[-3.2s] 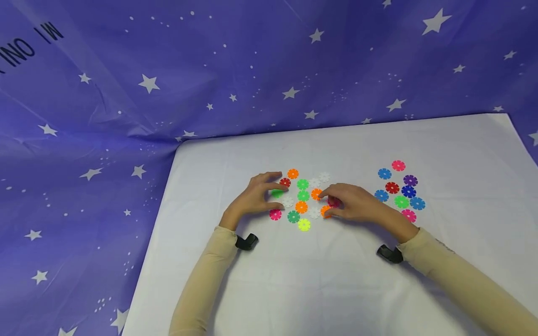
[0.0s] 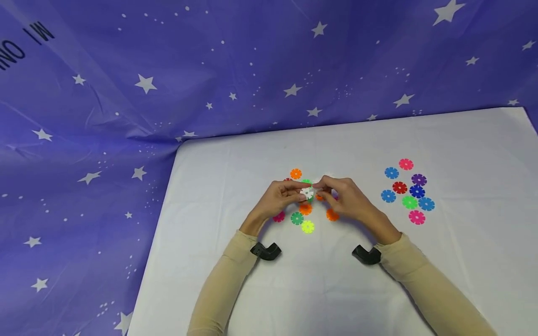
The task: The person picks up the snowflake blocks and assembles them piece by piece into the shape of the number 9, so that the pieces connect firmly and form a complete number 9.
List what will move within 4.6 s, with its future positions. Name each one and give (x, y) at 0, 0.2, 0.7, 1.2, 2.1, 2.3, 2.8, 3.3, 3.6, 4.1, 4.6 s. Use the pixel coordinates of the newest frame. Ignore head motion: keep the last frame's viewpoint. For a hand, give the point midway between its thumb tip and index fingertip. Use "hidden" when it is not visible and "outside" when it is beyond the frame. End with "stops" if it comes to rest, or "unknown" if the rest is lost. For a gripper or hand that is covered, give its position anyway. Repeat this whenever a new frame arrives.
white snowflake block: (307, 193) (306, 191) (288, 190) (285, 187) (289, 188) (289, 188) (290, 189) (291, 192) (294, 197) (285, 194) (289, 199)
white snowflake block: (314, 190) (315, 188) (295, 187) (295, 189) (299, 191) (299, 191) (301, 192) (303, 194) (304, 195) (295, 192) (297, 195)
yellow snowflake block: (308, 226) (308, 226) (308, 226) (309, 223) (314, 194) (313, 194) (313, 194) (312, 193) (314, 193) (305, 190) (306, 193)
orange snowflake block: (333, 215) (333, 215) (333, 215) (333, 215) (333, 215) (333, 215) (333, 215) (333, 215) (333, 215) (333, 215) (334, 199)
left hand: (306, 193) (306, 192) (290, 187) (293, 190) (297, 192) (297, 192) (299, 194) (303, 194) (307, 191) (299, 190) (303, 194)
right hand: (316, 195) (316, 190) (308, 228) (310, 226) (316, 192) (315, 193) (313, 193) (314, 191) (317, 187) (329, 216) (330, 204)

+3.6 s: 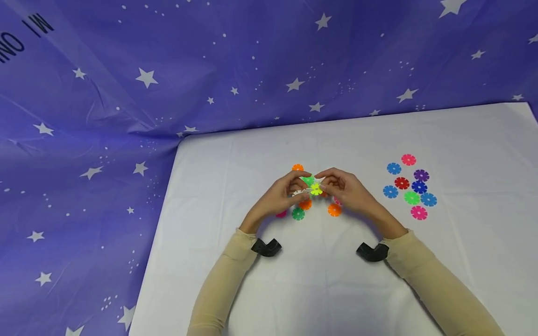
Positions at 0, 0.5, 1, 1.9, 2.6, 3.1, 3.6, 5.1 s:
white snowflake block: (296, 193) (288, 190) (291, 195) (290, 194) (290, 193) (290, 194) (291, 194) (284, 190)
yellow snowflake block: (316, 189) (307, 186) (308, 189) (309, 188) (308, 188) (308, 190) (308, 191) (298, 183)
orange snowflake block: (335, 210) (335, 210) (337, 195) (322, 189) (320, 190) (319, 190) (318, 191) (308, 183)
right hand: (320, 183) (331, 212) (332, 199) (318, 193) (319, 191) (318, 195) (317, 197) (341, 200)

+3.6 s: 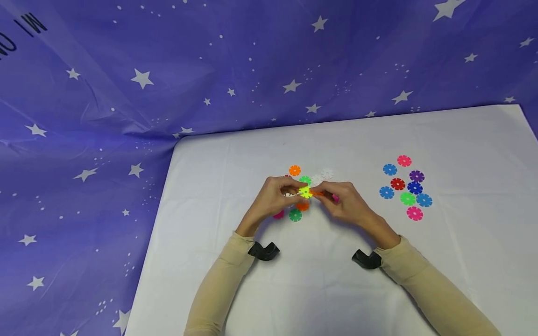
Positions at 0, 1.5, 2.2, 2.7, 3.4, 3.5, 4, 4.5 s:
yellow snowflake block: (305, 192) (295, 184) (295, 186) (297, 188) (298, 189) (298, 189) (281, 182) (273, 183)
orange snowflake block: (315, 192) (305, 184) (304, 184) (307, 186) (308, 188) (307, 188) (291, 180) (283, 180)
pink snowflake block: (336, 198) (339, 199) (328, 191) (320, 187) (317, 190) (316, 190) (301, 181) (292, 178)
left hand: (305, 195) (301, 186) (301, 188) (305, 191) (307, 192) (307, 192) (292, 183) (289, 178)
right hand: (314, 198) (338, 201) (324, 194) (319, 187) (315, 189) (315, 189) (313, 192) (302, 204)

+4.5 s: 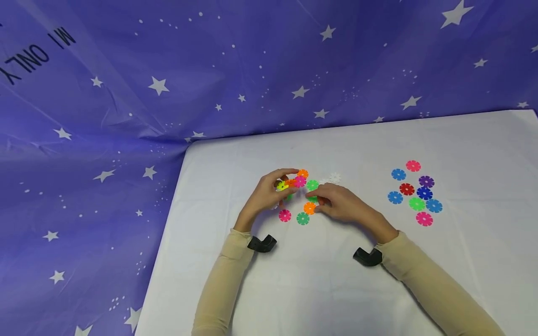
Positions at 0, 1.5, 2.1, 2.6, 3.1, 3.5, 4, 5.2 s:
yellow snowflake block: (282, 186) (291, 190) (289, 189) (290, 192) (292, 194) (279, 186) (280, 190) (290, 204)
orange snowflake block: (291, 183) (299, 186) (299, 186) (298, 187) (300, 190) (285, 181) (287, 185) (291, 193)
pink snowflake block: (300, 181) (308, 185) (308, 185) (308, 186) (309, 189) (293, 179) (295, 182) (298, 189)
orange snowflake block: (309, 208) (319, 187) (319, 189) (318, 191) (319, 194) (303, 181) (304, 184) (308, 185)
teal green snowflake block: (303, 218) (303, 218) (303, 218) (303, 218) (303, 218) (303, 218) (305, 220) (320, 186)
left hand: (297, 181) (306, 187) (306, 186) (307, 188) (309, 192) (296, 179) (297, 183) (304, 190)
right hand: (310, 206) (321, 189) (317, 192) (316, 195) (317, 198) (313, 200) (304, 223) (321, 185)

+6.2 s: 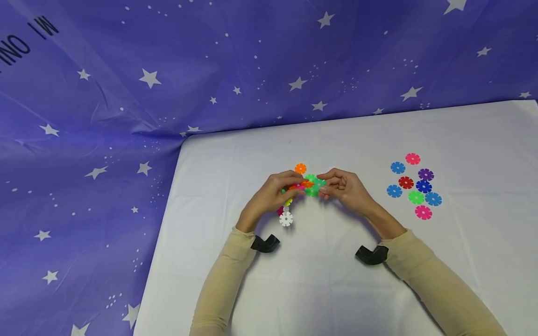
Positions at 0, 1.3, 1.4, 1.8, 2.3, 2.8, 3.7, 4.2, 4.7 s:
white snowflake block: (286, 219) (302, 231) (303, 230) (301, 234) (309, 233) (310, 232) (308, 235) stops
yellow snowflake block: (288, 202) (291, 213) (292, 214) (290, 218) (296, 218) (295, 217) (294, 218) (292, 219) (290, 218)
orange snowflake block: (291, 189) hidden hidden (290, 208) (295, 208) (294, 207) (292, 208) stops
pink snowflake block: (298, 187) (294, 193) (294, 194) (290, 195) (294, 199) (294, 202) stops
orange snowflake block: (308, 184) (300, 188) (300, 188) (298, 192) (300, 192) (299, 189) (301, 189) (301, 190) (295, 189)
teal green snowflake block: (319, 185) (308, 183) (308, 183) (305, 187) (307, 186) (307, 185) (308, 187) (308, 188) (301, 186)
orange snowflake block: hidden (326, 191) (326, 192) (324, 187) (320, 186) (318, 186) (318, 186) (318, 188) (312, 185)
right hand: (319, 184) (326, 193) (327, 193) (324, 187) (318, 188) (317, 189) (317, 189) (317, 191) (313, 189)

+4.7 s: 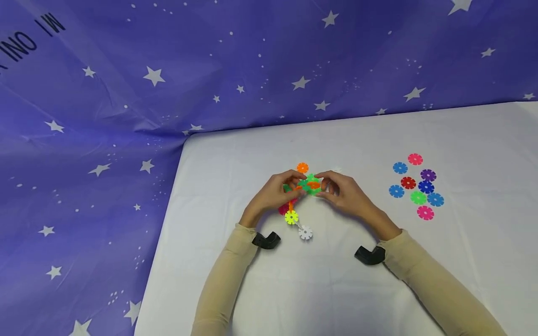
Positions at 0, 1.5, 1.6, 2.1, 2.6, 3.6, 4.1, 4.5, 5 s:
white snowflake block: (306, 233) (313, 235) (313, 236) (313, 238) (316, 238) (315, 238) (311, 237) (311, 235) (313, 233)
white snowflake block: (298, 226) (305, 230) (304, 230) (304, 232) (307, 233) (306, 234) (302, 232) stops
yellow snowflake block: (292, 217) (295, 223) (295, 224) (296, 225) (299, 226) (297, 228) stops
orange snowflake block: (291, 207) (292, 214) (292, 214) (292, 216) (295, 218) (293, 220) (289, 218) stops
pink snowflake block: (293, 202) (290, 205) (290, 205) (291, 207) (292, 208) (290, 210) (287, 210) stops
orange snowflake block: (298, 189) hidden hidden (293, 199) (295, 200) (294, 203) hidden hidden hidden
teal green snowflake block: (303, 185) (297, 188) (297, 187) (301, 194) (301, 195) (299, 198) hidden hidden hidden
orange snowflake block: (314, 185) (307, 186) (307, 186) (307, 188) (308, 188) (306, 189) (299, 189) stops
right hand: (315, 188) (322, 182) (321, 180) (320, 182) (318, 183) (318, 181) (329, 174) (335, 173) (336, 174)

